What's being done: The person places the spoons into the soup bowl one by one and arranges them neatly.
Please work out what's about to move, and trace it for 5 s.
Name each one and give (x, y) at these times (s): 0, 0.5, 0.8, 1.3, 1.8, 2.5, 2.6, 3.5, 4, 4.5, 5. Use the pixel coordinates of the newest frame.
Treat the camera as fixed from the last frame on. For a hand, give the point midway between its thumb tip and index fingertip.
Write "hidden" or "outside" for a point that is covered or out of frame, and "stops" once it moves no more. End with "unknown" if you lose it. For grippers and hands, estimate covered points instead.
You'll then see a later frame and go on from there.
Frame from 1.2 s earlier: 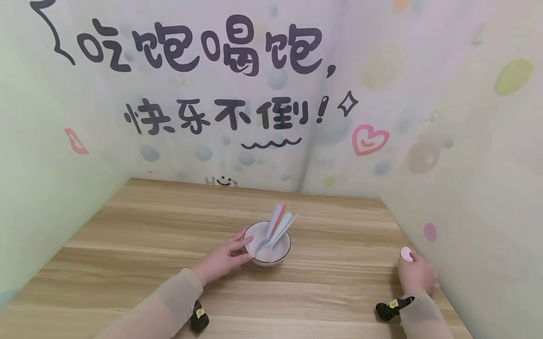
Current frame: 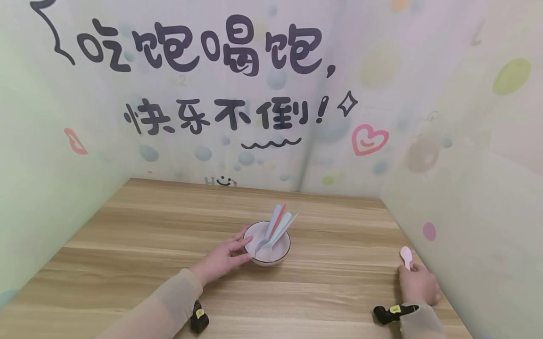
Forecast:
pink plastic spoon: (407, 259) (402, 257) (393, 253) (377, 250) (360, 248) (332, 247) (329, 247) (319, 253) (319, 253) (321, 251) (324, 240)
right hand: (407, 265) (402, 265) (393, 262) (377, 258) (360, 256) (335, 256) (333, 256) (325, 260) (326, 260) (328, 259) (333, 248)

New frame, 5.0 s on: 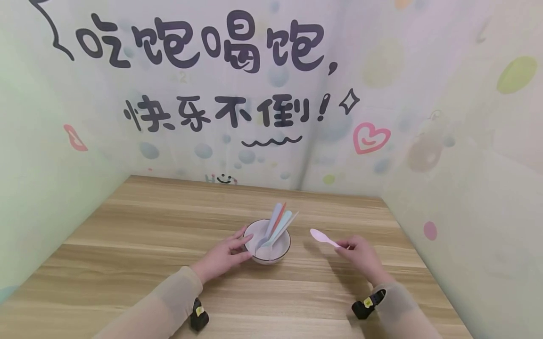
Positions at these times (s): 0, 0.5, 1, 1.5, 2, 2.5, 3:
pink plastic spoon: (325, 239) (324, 226) (308, 222) (289, 229) (278, 240) (273, 247) (272, 249)
right hand: (334, 247) (333, 235) (319, 229) (301, 233) (290, 240) (285, 244) (283, 244)

